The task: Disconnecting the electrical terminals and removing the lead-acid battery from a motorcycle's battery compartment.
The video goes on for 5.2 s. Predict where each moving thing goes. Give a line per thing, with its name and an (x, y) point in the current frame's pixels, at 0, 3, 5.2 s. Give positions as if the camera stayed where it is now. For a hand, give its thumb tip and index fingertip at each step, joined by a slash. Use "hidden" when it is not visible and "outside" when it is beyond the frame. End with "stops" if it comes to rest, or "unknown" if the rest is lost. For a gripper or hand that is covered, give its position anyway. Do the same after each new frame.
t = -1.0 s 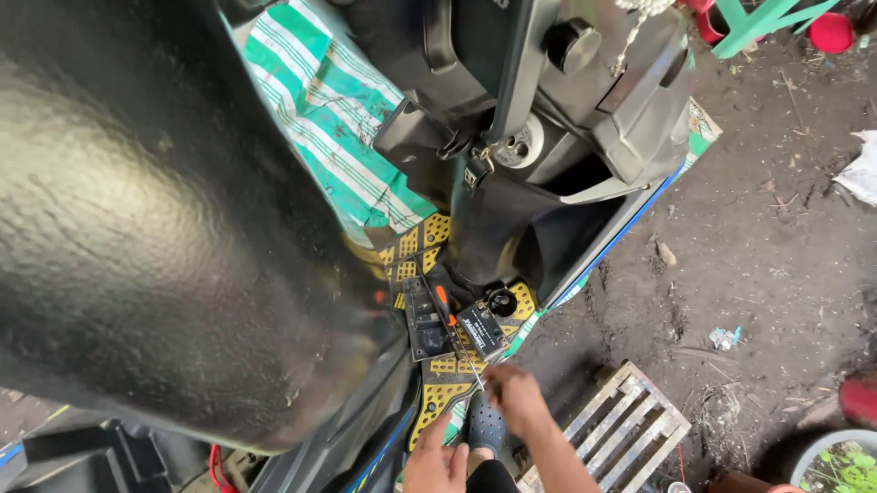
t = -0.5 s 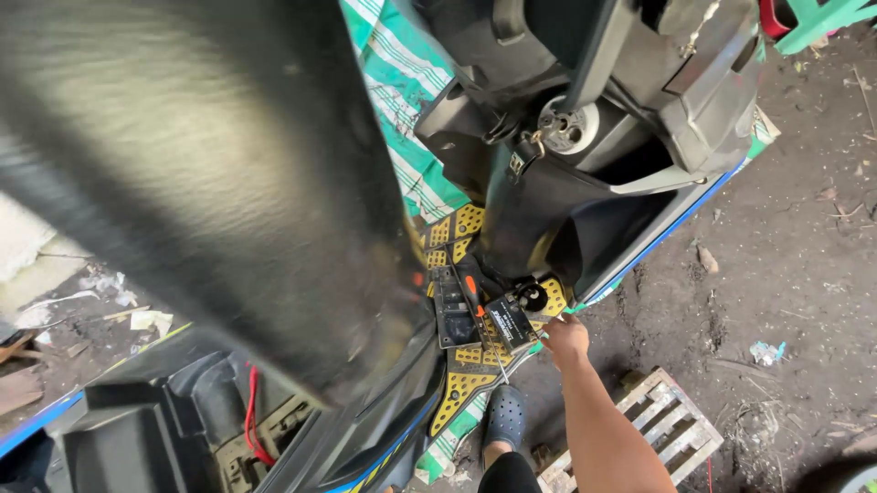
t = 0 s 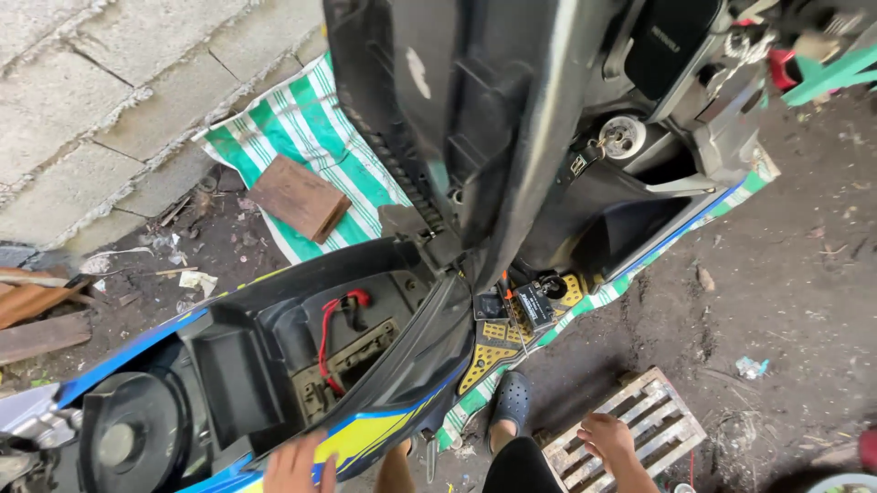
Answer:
black plastic battery cover: (491, 307) (484, 296) (587, 283)
left hand: (329, 445)/(314, 421) (374, 355)/(368, 349) unknown
right hand: (586, 417)/(586, 417) (494, 323)/(507, 318) (605, 316)/(604, 309)

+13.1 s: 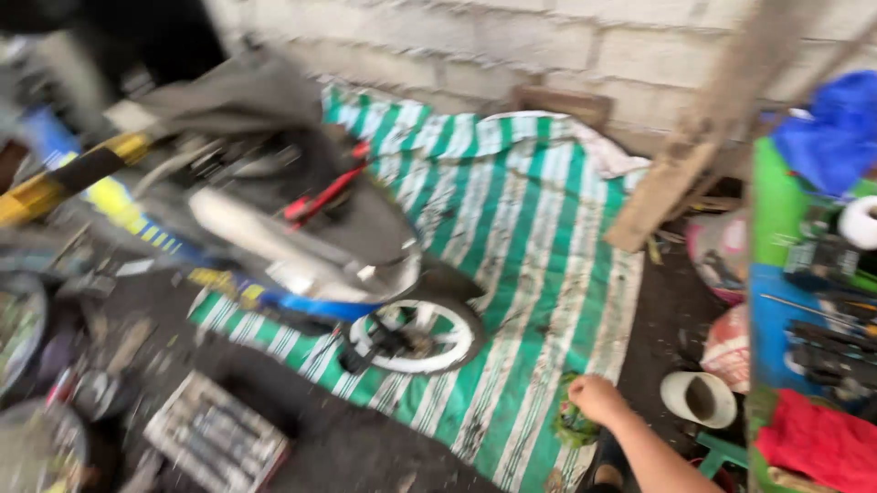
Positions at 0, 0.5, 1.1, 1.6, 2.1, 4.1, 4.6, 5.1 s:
right hand: (568, 397)/(565, 399) (499, 397)/(514, 406) (290, 358)/(297, 359) (345, 392)/(332, 417) (187, 350)/(193, 359) (296, 367)/(291, 370) (328, 367)/(330, 367) (293, 368)/(292, 370)

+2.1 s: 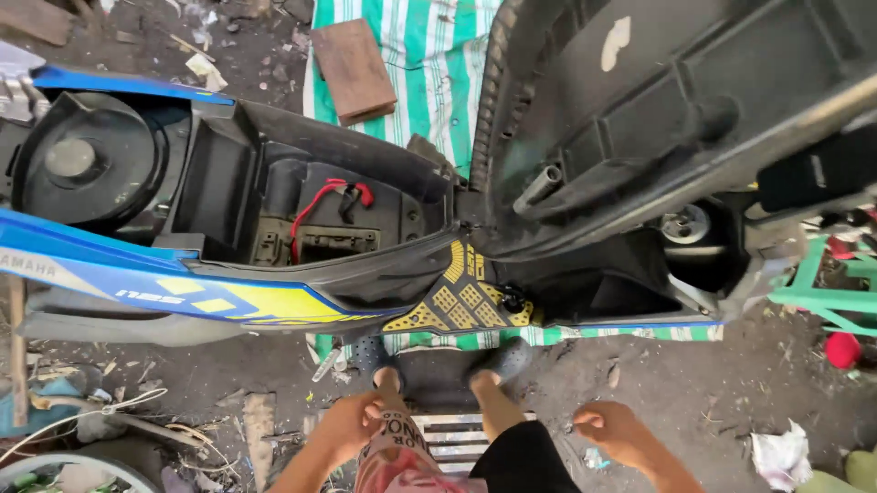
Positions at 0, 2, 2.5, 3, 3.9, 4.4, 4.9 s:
small black hand tool: hidden hidden hidden hidden (498, 251) (482, 244) (472, 246)
right hand: (578, 423)/(574, 426) (568, 358)/(560, 362) (506, 331)/(502, 329) (553, 359)/(545, 360) (500, 244)/(503, 238) (483, 241)/(485, 231) (475, 245)/(470, 242)

